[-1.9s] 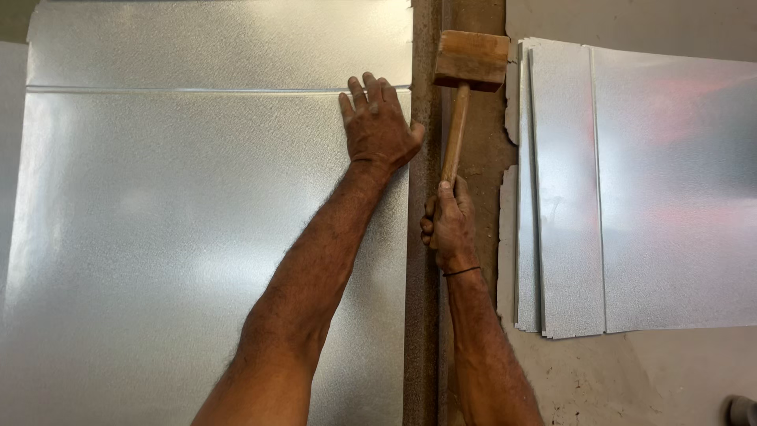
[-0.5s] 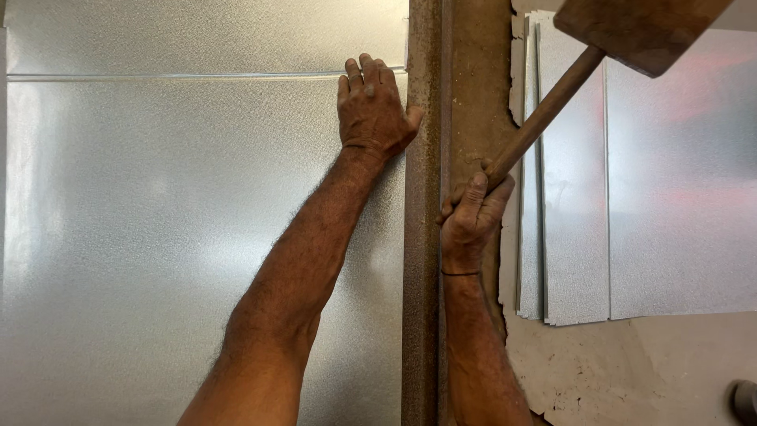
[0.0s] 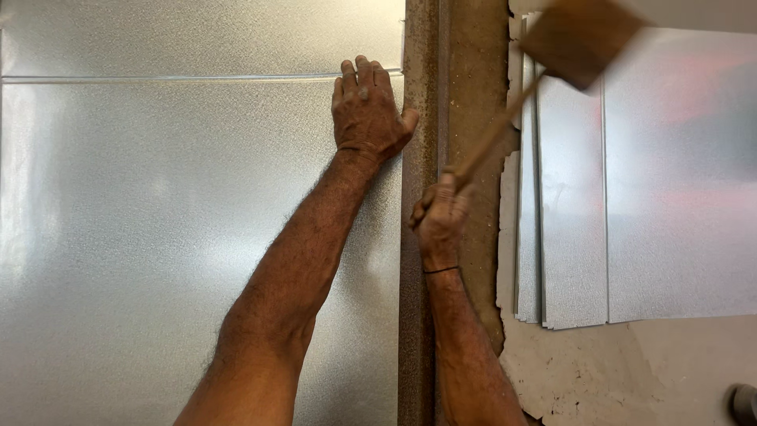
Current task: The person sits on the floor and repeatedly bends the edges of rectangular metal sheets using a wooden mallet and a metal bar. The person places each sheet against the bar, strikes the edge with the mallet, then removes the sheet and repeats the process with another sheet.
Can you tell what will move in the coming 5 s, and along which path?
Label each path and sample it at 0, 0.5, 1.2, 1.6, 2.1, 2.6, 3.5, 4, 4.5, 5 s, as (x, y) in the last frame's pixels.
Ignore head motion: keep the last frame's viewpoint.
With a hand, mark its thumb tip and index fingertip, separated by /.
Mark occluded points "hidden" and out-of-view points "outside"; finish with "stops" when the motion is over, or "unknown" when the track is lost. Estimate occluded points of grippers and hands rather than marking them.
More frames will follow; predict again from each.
wooden mallet: (554, 65) (490, 81) (460, 76) (589, 47) (437, 97) (537, 117) (453, 137) (601, 187) (453, 117) (513, 177)
grooved metal sheet: (199, 213) (198, 212) (200, 213) (203, 207) (205, 214) (208, 218) (231, 196) (226, 194) (235, 204) (235, 196)
left hand: (408, 107)/(369, 62) (407, 111)/(370, 66) (405, 114)/(373, 73) (406, 164)/(372, 92) (395, 164)/(370, 97) (390, 167)/(367, 99) (389, 199)/(371, 135) (384, 204)/(373, 141) stops
right hand: (467, 170)/(445, 183) (452, 172)/(434, 177) (445, 172)/(430, 185) (476, 180)/(474, 177) (431, 216)/(435, 222) (479, 187)/(454, 194) (431, 247)/(425, 255) (479, 240)/(458, 242) (406, 215)/(415, 222) (427, 239)/(426, 251)

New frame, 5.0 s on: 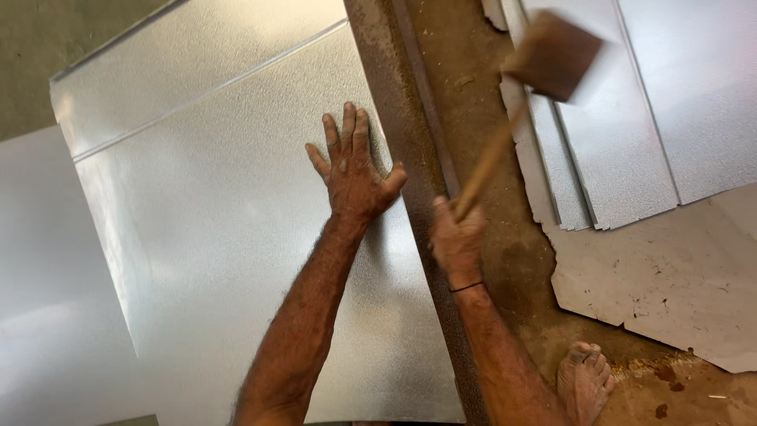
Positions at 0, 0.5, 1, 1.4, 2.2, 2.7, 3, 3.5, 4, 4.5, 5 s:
wooden mallet: (532, 88) (450, 143) (601, 220) (607, 198) (492, 118) (619, 82) (454, 165) (564, 217) (496, 240) (483, 284) (594, 265)
grooved metal sheet: (254, 219) (261, 214) (250, 219) (263, 224) (248, 216) (223, 217) (224, 222) (236, 269) (237, 275) (260, 265) (253, 248)
left hand: (397, 167)/(360, 114) (424, 258)/(382, 205) (423, 256)/(384, 206) (423, 260)/(387, 209) (418, 256)/(379, 201) (433, 304)/(379, 235) (423, 307)/(382, 249) (428, 314)/(389, 259) (431, 305)/(384, 258) (414, 287)/(398, 254) (430, 290)/(390, 250)
right hand: (450, 192)/(454, 203) (460, 263)/(476, 263) (504, 284)/(514, 293) (478, 276)/(479, 283) (446, 227)/(454, 231) (489, 211)/(503, 212) (449, 266)/(466, 263) (469, 304)/(486, 304) (477, 344)/(494, 342) (486, 390)/(504, 390) (521, 364)/(532, 358)

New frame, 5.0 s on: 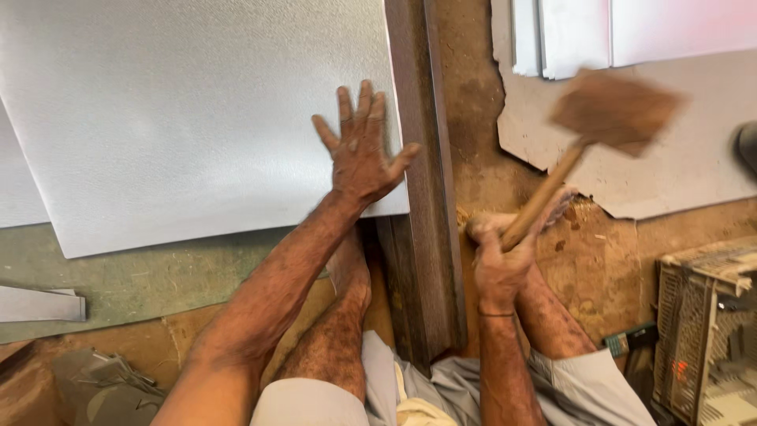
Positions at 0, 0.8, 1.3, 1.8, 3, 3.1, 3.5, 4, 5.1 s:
wooden mallet: (591, 137) (475, 5) (469, 24) (531, 79) (494, 150) (542, 147) (502, 171) (504, 186) (491, 181)
grooved metal sheet: (201, 77) (191, 51) (198, 35) (189, 41) (196, 45) (207, 30) (208, 47) (199, 58) (139, 12)
left hand: (414, 153)/(378, 100) (407, 149)/(384, 79) (407, 157)/(386, 90) (404, 149)/(381, 91) (387, 124)/(382, 96) (387, 127)/(383, 97) (382, 127)/(378, 99) (378, 122)/(376, 95) (224, 248)/(250, 230)
right hand: (493, 229)/(503, 224) (428, 118)/(438, 121) (427, 156)/(442, 151) (447, 180)/(459, 186) (446, 242)/(455, 246) (448, 234)/(457, 239) (445, 262)/(455, 267) (458, 281)/(468, 288) (433, 229)/(446, 207)

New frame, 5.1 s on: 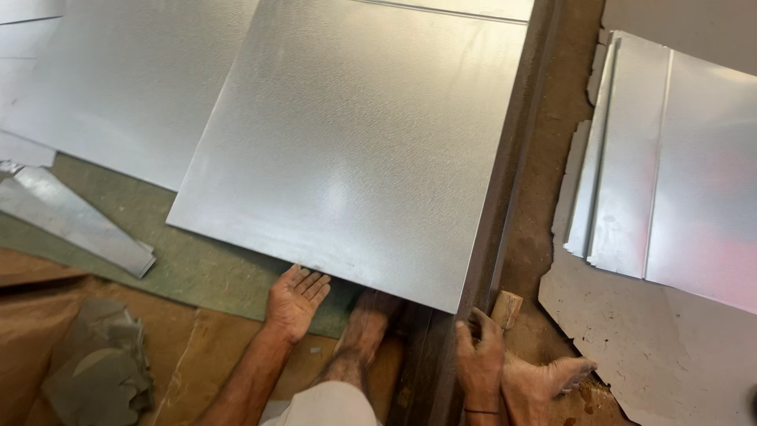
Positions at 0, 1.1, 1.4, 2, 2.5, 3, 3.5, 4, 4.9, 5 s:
grooved metal sheet: (361, 118) (361, 115) (368, 127) (376, 145) (310, 135) (198, 81) (197, 71) (222, 71) (315, 77) (315, 77)
grooved metal sheet: (704, 178) (704, 178) (704, 178) (704, 178) (704, 178) (704, 178) (704, 178) (704, 178) outside outside
left hand: (297, 267)/(310, 270) (323, 281)/(325, 286) (342, 274)/(348, 281) (296, 262)/(286, 265) (192, 219)/(176, 199) (267, 146)/(269, 153) (314, 127)/(328, 139) (337, 187)/(339, 199) (332, 280)/(324, 285) (320, 280)/(312, 281)
right hand: (464, 324)/(475, 313) (486, 261)/(489, 258) (482, 255)/(482, 254) (421, 291)/(419, 291) (401, 287)/(398, 285) (421, 301)/(418, 299) (421, 296)/(420, 294) (426, 293)/(425, 294) (603, 217)/(626, 209) (596, 214)/(617, 207)

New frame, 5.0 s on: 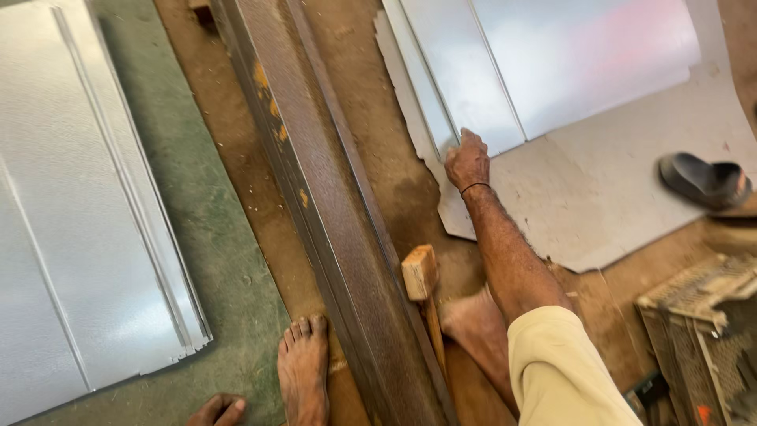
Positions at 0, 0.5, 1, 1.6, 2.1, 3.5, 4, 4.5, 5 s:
wooden mallet: (426, 293) (426, 293) (426, 293) (426, 293) (426, 293) (426, 293) (426, 293) (426, 312) (424, 295)
grooved metal sheet: (562, 47) outside (590, 143) (150, 205) (149, 217) (69, 244) (114, 294) (147, 310) (146, 320)
left hand: (245, 393)/(241, 395) (296, 296)/(295, 309) (433, 129)/(411, 118) (216, 315)/(187, 291) (214, 380)/(223, 369) (186, 403)/(219, 416) (310, 312)/(322, 247) stops
right hand: (450, 148)/(464, 129) (493, 156)/(500, 154) (544, 337)/(553, 327) (431, 317)/(442, 303) (416, 288)/(439, 268) (330, 265)/(337, 276) (335, 290)/(340, 296) (449, 393)/(450, 371) (438, 385)/(449, 378)

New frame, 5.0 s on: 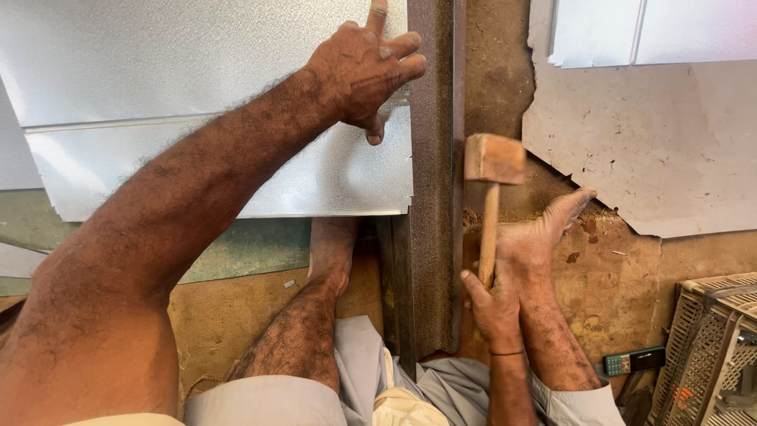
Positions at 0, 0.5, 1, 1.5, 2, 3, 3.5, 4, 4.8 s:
wooden mallet: (493, 180) (461, 148) (506, 160) (559, 186) (593, 185) (528, 160) (440, 151) (440, 128) (435, 101)
grooved metal sheet: (195, 53) (190, 62) (194, 68) (198, 70) (200, 68) (186, 60) (173, 57) (168, 43) (137, 7)
left hand: (370, 140)/(414, 62) (370, 139)/(411, 65) (370, 136)/(408, 62) (371, 137)/(405, 63) (373, 138)/(408, 62) (367, 138)/(403, 62) (367, 137)/(411, 62) (370, 150)/(406, 86) (354, 171)/(390, 111)
right hand: (468, 269)/(479, 267) (442, 251)/(439, 262) (458, 258)/(458, 254) (471, 268)/(470, 261) (477, 266)/(463, 259) (471, 250)/(448, 259) (423, 243)/(424, 255) (420, 221)/(423, 234) (417, 197)/(420, 213)

